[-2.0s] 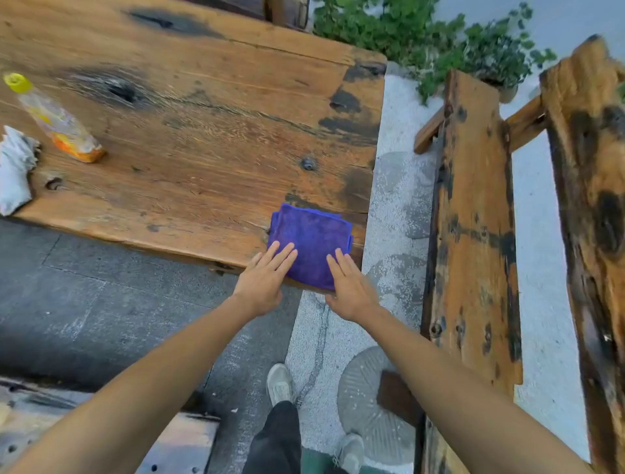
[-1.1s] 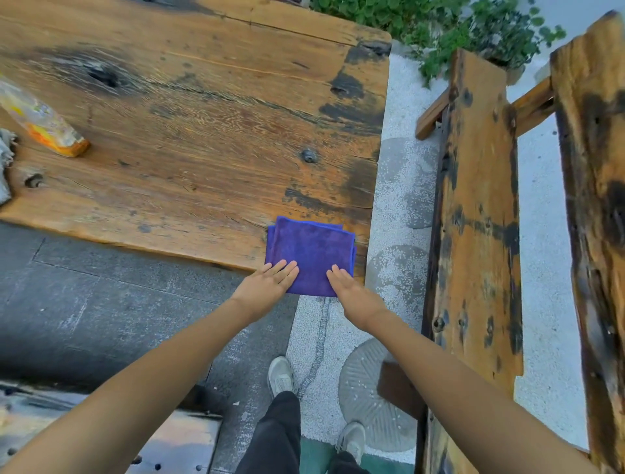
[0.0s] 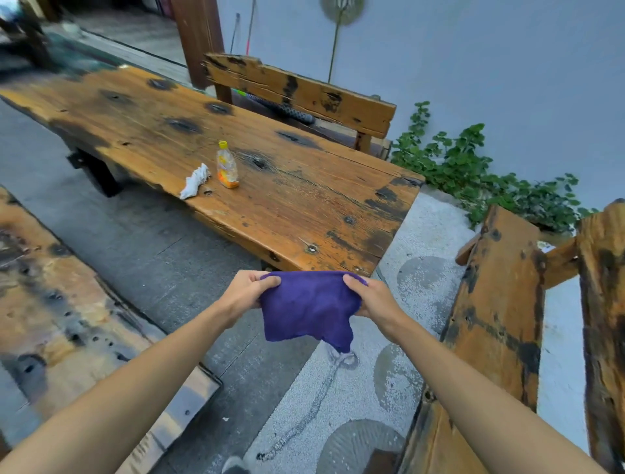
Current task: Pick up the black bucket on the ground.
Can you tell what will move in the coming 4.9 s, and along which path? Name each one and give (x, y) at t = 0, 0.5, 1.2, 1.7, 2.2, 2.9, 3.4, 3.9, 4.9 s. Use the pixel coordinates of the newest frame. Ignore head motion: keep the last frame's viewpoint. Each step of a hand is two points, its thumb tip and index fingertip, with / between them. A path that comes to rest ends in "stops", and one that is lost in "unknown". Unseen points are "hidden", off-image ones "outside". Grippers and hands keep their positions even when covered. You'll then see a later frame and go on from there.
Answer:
purple towel: (309, 308) (301, 292) (241, 310) (205, 340) (149, 426) outside outside outside outside
left hand: (279, 282)/(283, 291) (296, 254)/(289, 281) (226, 288)/(224, 273) (184, 348)/(198, 333) (151, 422)/(157, 403) outside outside outside outside
right hand: (342, 278)/(334, 282) (323, 257)/(320, 284) (260, 286)/(252, 279) (241, 304)/(233, 298) (128, 444)/(134, 413) outside outside outside outside

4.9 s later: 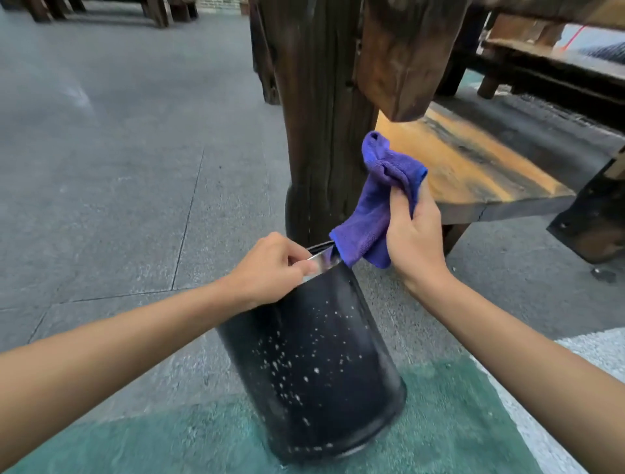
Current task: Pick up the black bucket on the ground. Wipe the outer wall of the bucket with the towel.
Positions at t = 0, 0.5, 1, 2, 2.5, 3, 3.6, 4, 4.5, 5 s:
purple towel: (379, 198) (343, 236) (316, 248) (387, 304) (336, 233) (327, 280) (383, 300) (319, 246) (362, 316) (375, 268)
black bucket with metal rim: (314, 357) (312, 345) (313, 335) (317, 334) (322, 337) (308, 338) (315, 329) (320, 332) (307, 324) (318, 329)
left hand: (313, 263)/(300, 279) (298, 249)/(305, 261) (315, 257)/(308, 220) (325, 281)/(328, 232) (338, 289)/(332, 226) (311, 293)/(305, 238) (313, 283)/(312, 233) (329, 272)/(325, 221) (313, 278)/(312, 231) (324, 278)/(326, 228)
right hand: (397, 187)/(388, 166) (354, 241)/(341, 221) (316, 265)/(309, 238) (392, 319)/(377, 303) (339, 247)/(326, 235) (327, 301)/(313, 276) (401, 294)/(380, 297) (331, 253)/(314, 232) (374, 332)/(354, 317) (385, 258)/(376, 261)

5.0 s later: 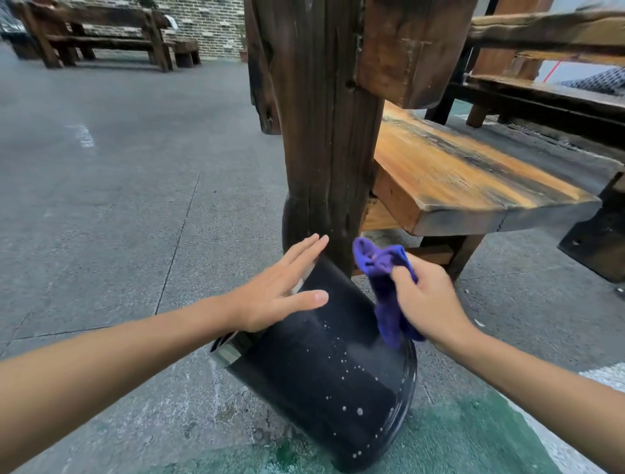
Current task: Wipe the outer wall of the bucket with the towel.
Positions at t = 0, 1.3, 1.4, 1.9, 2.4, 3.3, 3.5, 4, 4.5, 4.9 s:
purple towel: (388, 283) (401, 296) (367, 278) (358, 322) (359, 283) (417, 388) (443, 389) (368, 303) (413, 385) (409, 284)
black bucket with metal rim: (320, 362) (319, 356) (326, 361) (339, 355) (347, 355) (342, 349) (351, 353) (349, 372) (347, 350) (361, 352)
left hand: (328, 294)/(329, 238) (330, 267)/(327, 228) (339, 266)/(325, 225) (355, 258)/(328, 213) (323, 295)/(335, 252) (331, 301)/(345, 258) (347, 301)/(359, 255) (355, 298)/(357, 243) (355, 281)/(362, 262) (368, 279)/(361, 236)
right hand: (400, 271)/(389, 276) (412, 278)/(418, 297) (375, 264)/(369, 275) (327, 294)/(317, 258) (348, 274)/(339, 251) (434, 403)/(397, 404) (451, 383)/(424, 372) (370, 327)/(337, 284) (423, 417)/(397, 416) (432, 293)/(397, 254)

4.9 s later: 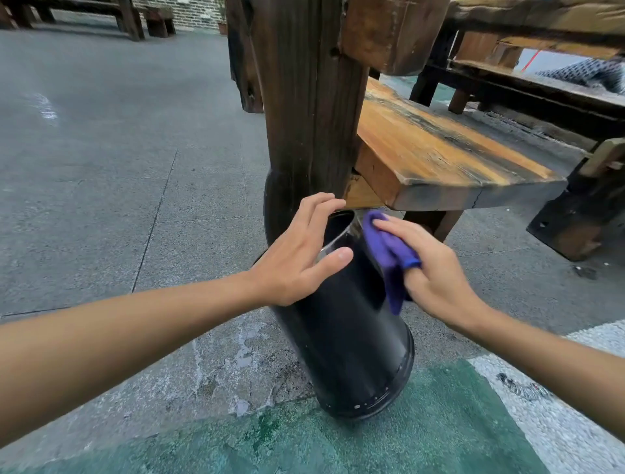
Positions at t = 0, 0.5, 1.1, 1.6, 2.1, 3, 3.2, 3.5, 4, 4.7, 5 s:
purple towel: (388, 254) (363, 249) (354, 229) (323, 213) (326, 223) (380, 348) (403, 320) (345, 215) (342, 267) (409, 319) (399, 250)
black bucket with metal rim: (340, 318) (357, 322) (325, 343) (309, 330) (306, 312) (300, 310) (314, 312) (325, 312) (321, 313) (334, 313) (334, 316)
left hand: (348, 247)/(342, 207) (325, 276)/(313, 275) (320, 260)/(286, 260) (292, 235)/(308, 205) (298, 217)/(317, 188) (304, 209)/(323, 199) (319, 212)/(334, 199) (337, 220)/(340, 182) (328, 230)/(340, 191) (337, 267)/(352, 203) (328, 272)/(348, 205)
right hand: (409, 262)/(377, 225) (377, 254)/(359, 249) (355, 243)/(349, 244) (320, 223)/(297, 192) (327, 243)/(316, 199) (388, 361)/(365, 344) (420, 311)/(379, 284) (358, 227)/(339, 192) (359, 284)/(327, 262) (422, 321)/(397, 315) (409, 226)/(391, 213)

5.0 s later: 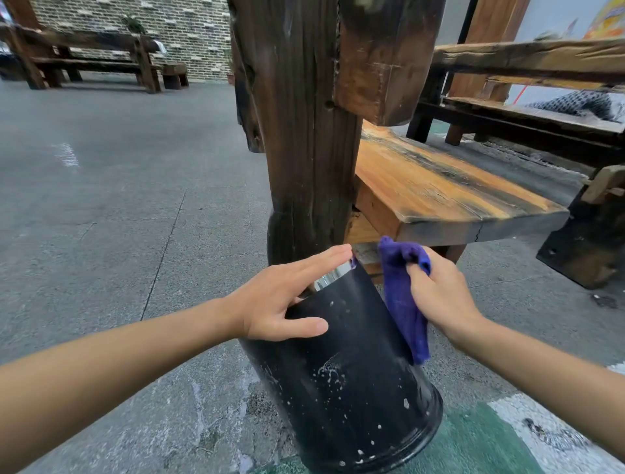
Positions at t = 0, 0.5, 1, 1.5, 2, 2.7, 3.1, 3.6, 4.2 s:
purple towel: (403, 288) (346, 272) (365, 329) (413, 357) (407, 272) (390, 333) (411, 353) (386, 272) (386, 342)
black bucket with metal rim: (338, 364) (327, 364) (313, 345) (323, 336) (339, 341) (330, 338) (343, 326) (351, 330) (340, 328)
left hand: (330, 316)/(348, 246) (323, 285)/(337, 235) (310, 272)/(322, 234) (322, 296)/(336, 241) (322, 307)/(337, 248) (325, 304)/(339, 250) (321, 324)/(355, 270) (316, 330)/(340, 272) (308, 328)/(326, 273)
right hand: (411, 264)/(392, 252) (365, 304)/(345, 259) (387, 363)/(354, 355) (419, 365)/(407, 377) (425, 266)/(394, 244) (406, 375)/(376, 354) (435, 387)/(398, 360) (410, 287)/(386, 246) (400, 387)/(360, 357)

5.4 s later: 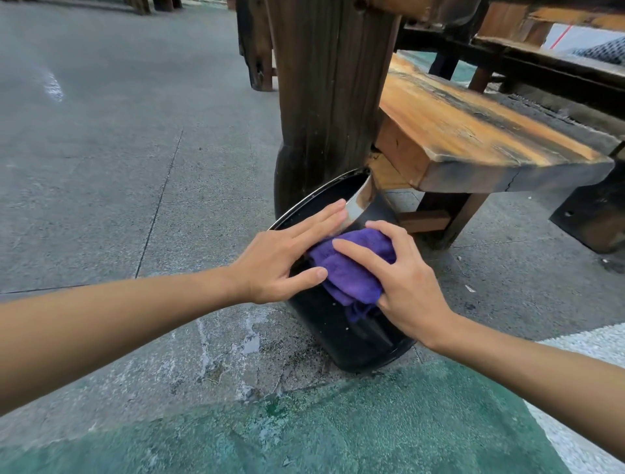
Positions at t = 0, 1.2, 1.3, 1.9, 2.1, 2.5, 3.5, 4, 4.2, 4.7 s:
purple towel: (353, 266) (352, 252) (341, 263) (396, 315) (417, 320) (401, 258) (415, 311) (393, 289) (375, 260) (328, 232)
black bucket with metal rim: (342, 279) (344, 282) (347, 277) (349, 272) (350, 272) (345, 273) (351, 280) (308, 346) (302, 326) (291, 297)
left hand: (329, 265)/(345, 207) (331, 271)/(340, 204) (329, 272)/(338, 204) (333, 273)/(347, 208) (340, 274)/(354, 207) (314, 282)/(338, 212) (372, 265)/(387, 211) (338, 237)/(338, 207) (319, 204)/(317, 188) (290, 190)/(309, 184)
right hand: (355, 277)/(341, 241) (347, 283)/(342, 238) (318, 299)/(326, 254) (409, 330)/(382, 337) (433, 342)/(407, 325) (408, 268)/(391, 241) (428, 327)/(400, 299) (403, 294)/(383, 263) (377, 264)/(373, 223) (328, 205)/(319, 195)

